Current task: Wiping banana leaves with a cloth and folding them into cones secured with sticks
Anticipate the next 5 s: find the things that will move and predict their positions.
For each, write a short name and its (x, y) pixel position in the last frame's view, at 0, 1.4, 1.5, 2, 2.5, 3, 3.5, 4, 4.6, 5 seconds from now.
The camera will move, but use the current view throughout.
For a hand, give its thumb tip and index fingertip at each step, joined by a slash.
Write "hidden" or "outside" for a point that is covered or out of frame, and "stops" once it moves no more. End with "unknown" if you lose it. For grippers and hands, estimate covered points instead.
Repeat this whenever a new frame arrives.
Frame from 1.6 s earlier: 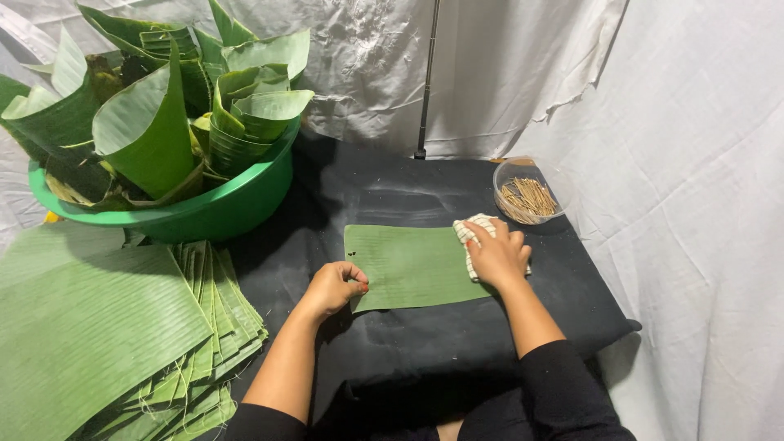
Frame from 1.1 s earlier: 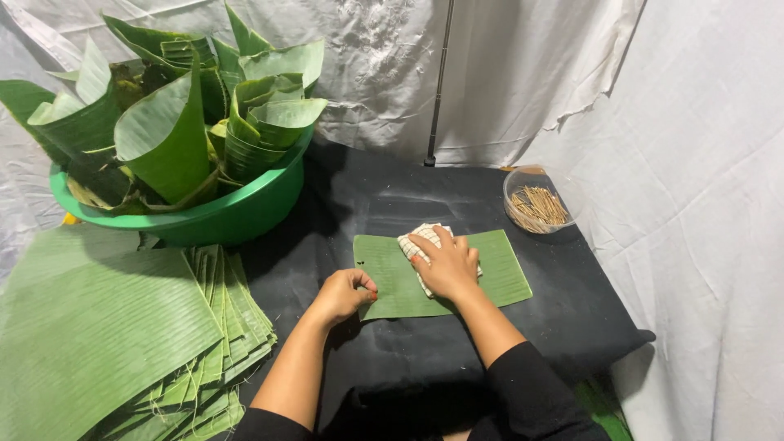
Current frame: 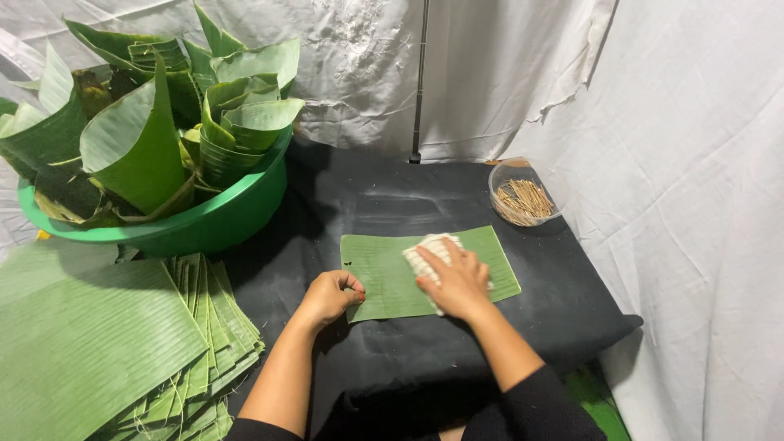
white checkered cloth: (442, 268) (475, 242) (441, 255) (467, 268) (420, 261) (476, 244) (415, 265) (497, 257) (432, 283) (432, 283)
left hand: (362, 300)/(362, 294) (361, 301)/(361, 293) (361, 301)/(361, 293) (362, 301)/(361, 295) (360, 300)/(361, 294) (360, 301)/(359, 294) (361, 302)/(358, 295) (362, 301)/(362, 294) (361, 302)/(359, 296) (344, 287)/(346, 279)
right hand: (419, 277)/(417, 251) (457, 239)/(457, 223) (424, 254)/(423, 234) (448, 272)/(449, 249) (410, 274)/(400, 256) (465, 243)/(456, 229) (398, 275)/(392, 257) (484, 260)/(479, 241) (444, 265)/(443, 248) (477, 269)/(477, 250)

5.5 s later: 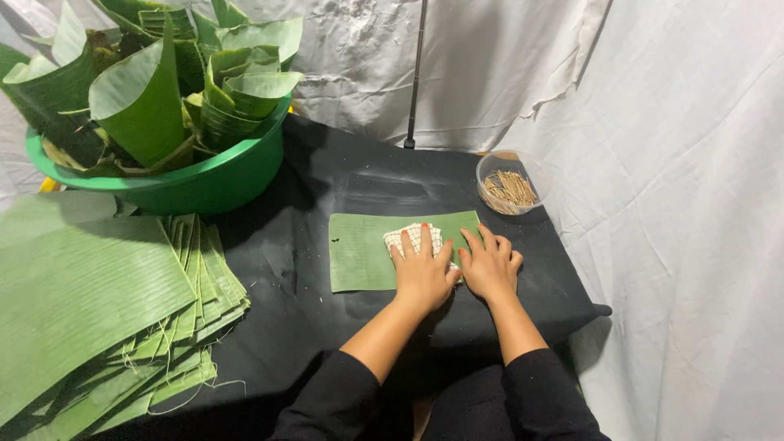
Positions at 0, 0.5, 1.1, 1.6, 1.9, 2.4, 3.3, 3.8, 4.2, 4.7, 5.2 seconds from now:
white checkered cloth: (419, 252) (349, 257) (414, 254) (329, 248) (399, 237) (332, 228) (327, 231) (420, 256) (371, 260) (402, 247) (379, 253)
left hand: (458, 271)/(447, 244) (379, 271)/(373, 257) (444, 270)/(438, 245) (357, 248)/(348, 236) (419, 241)/(416, 228) (357, 231)/(353, 219) (353, 233)/(346, 224) (453, 275)/(443, 249) (405, 275)/(393, 254) (428, 255)/(423, 245) (410, 263)/(401, 245)

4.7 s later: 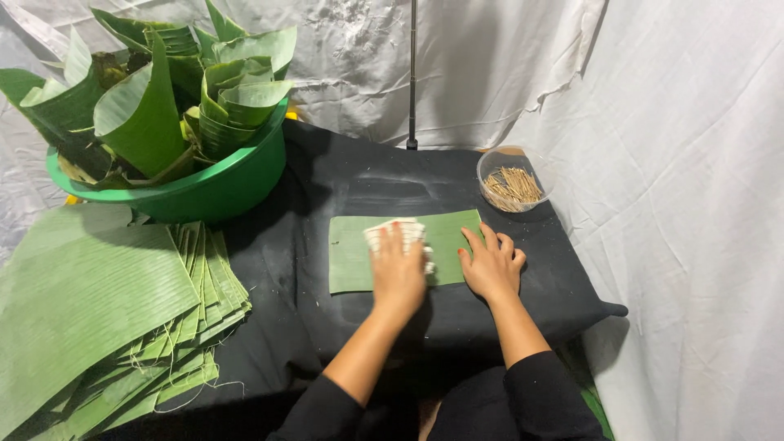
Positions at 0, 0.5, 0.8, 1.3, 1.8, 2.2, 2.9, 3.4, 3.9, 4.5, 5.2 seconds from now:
white checkered cloth: (399, 249) (379, 255) (343, 255) (274, 256) (273, 260) (273, 260) (273, 260) (273, 260) (273, 253) (409, 258) (347, 263)
left hand: (425, 256)/(420, 246) (409, 265)/(401, 247) (363, 261)/(361, 257) (304, 265)/(299, 256) (344, 288)/(347, 274) (335, 274)/(342, 271) (321, 233)/(326, 228) (332, 222)/(330, 222) (293, 264)/(282, 234) (430, 272)/(414, 247) (384, 267)/(376, 247)
right hand: (463, 251)/(466, 234) (464, 253)/(466, 234) (465, 252)/(465, 233) (464, 252)/(466, 234) (478, 246)/(476, 238) (491, 284)/(486, 255) (525, 238)/(521, 233) (478, 254)/(486, 223) (485, 250)/(479, 243) stops

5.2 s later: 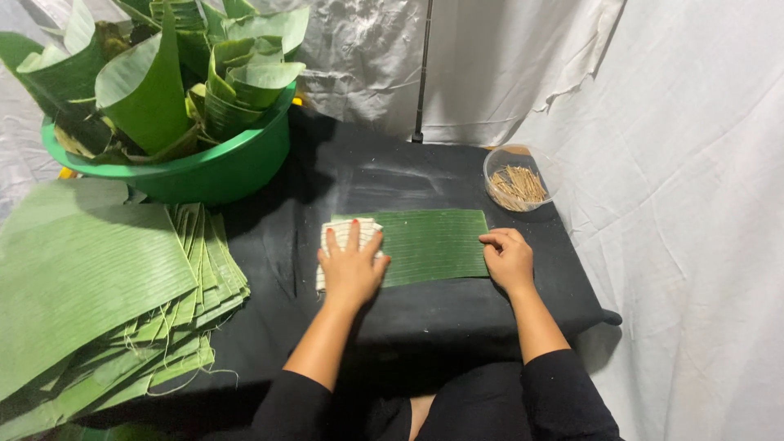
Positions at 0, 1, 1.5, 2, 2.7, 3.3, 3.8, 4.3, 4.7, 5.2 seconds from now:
white checkered cloth: (350, 252) (348, 230) (412, 249) (342, 245) (361, 228) (399, 253) (392, 252) (479, 245) (407, 233) (455, 227)
left hand: (387, 259)/(379, 238) (371, 233)/(368, 216) (446, 267)/(438, 239) (361, 256)/(360, 239) (385, 234)/(379, 218) (380, 254)/(377, 222) (352, 283)/(344, 243) (350, 283)/(341, 242) (351, 284)/(336, 240) (352, 284)/(335, 238)
right hand: (488, 250)/(480, 241) (487, 248)/(481, 239) (488, 249)/(482, 239) (488, 248)/(481, 238) (487, 249)/(481, 240) (485, 249)/(478, 240) (367, 258)/(373, 231) (459, 244)/(456, 225) (386, 234)/(383, 215) (433, 224)/(432, 206)

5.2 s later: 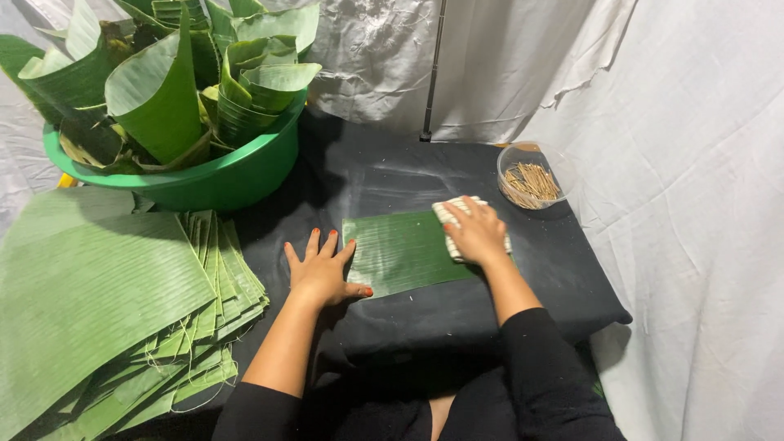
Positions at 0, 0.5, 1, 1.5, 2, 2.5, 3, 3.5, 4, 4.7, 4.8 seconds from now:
white checkered cloth: (468, 227) (395, 250) (495, 231) (399, 259) (518, 254) (418, 232) (483, 238) (461, 250) (568, 257) (578, 263) (578, 263)
left hand: (373, 290)/(351, 243) (371, 290)/(351, 245) (370, 288)/(350, 243) (371, 290)/(351, 245) (371, 289)/(351, 244) (371, 292)/(351, 246) (370, 291)/(351, 246) (371, 292)/(351, 245) (373, 307)/(363, 258) (368, 308)/(362, 259) (367, 309)/(363, 260)
right hand: (447, 224)/(444, 206) (370, 250)/(366, 230) (477, 230)/(475, 210) (374, 264)/(369, 241) (504, 245)/(494, 233) (402, 230)/(393, 214) (466, 229)/(459, 216) (442, 250)/(433, 230) (548, 250)/(542, 228) (514, 273)/(510, 261) (512, 268)/(510, 263)

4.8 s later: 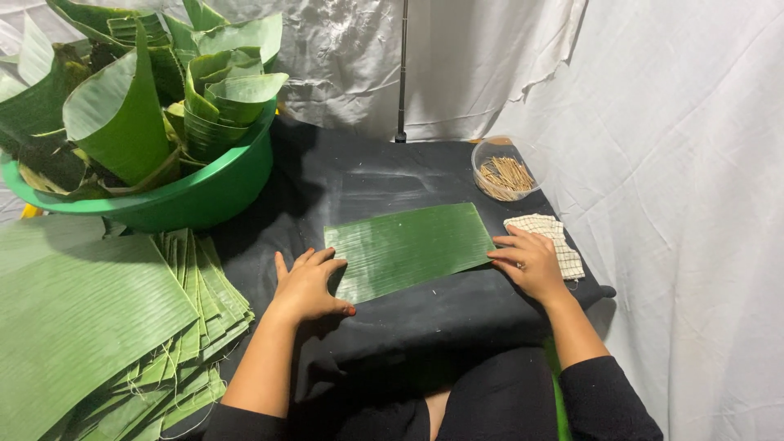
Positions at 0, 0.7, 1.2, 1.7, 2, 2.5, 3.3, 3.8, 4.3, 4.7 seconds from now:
rectangular banana leaf piece: (409, 249) (413, 240) (421, 242) (421, 254) (414, 251) (403, 251) (401, 243) (394, 242) stops
left hand: (351, 313)/(344, 264) (320, 254)/(324, 253) (339, 239)/(338, 236) (348, 268)/(337, 246) (334, 251)/(320, 234) (335, 240)/(298, 226) (354, 253)/(352, 225) (351, 245)/(341, 212) (359, 240)/(345, 222) (353, 240)/(349, 221)
right hand: (491, 259)/(489, 255) (507, 230)/(506, 226) (502, 210)/(504, 204) (496, 225)/(496, 218) (489, 230)/(491, 225) (476, 240)/(478, 237) (463, 258)/(477, 256) (461, 258)/(476, 256) (450, 272)/(469, 248) (422, 271)/(423, 249)

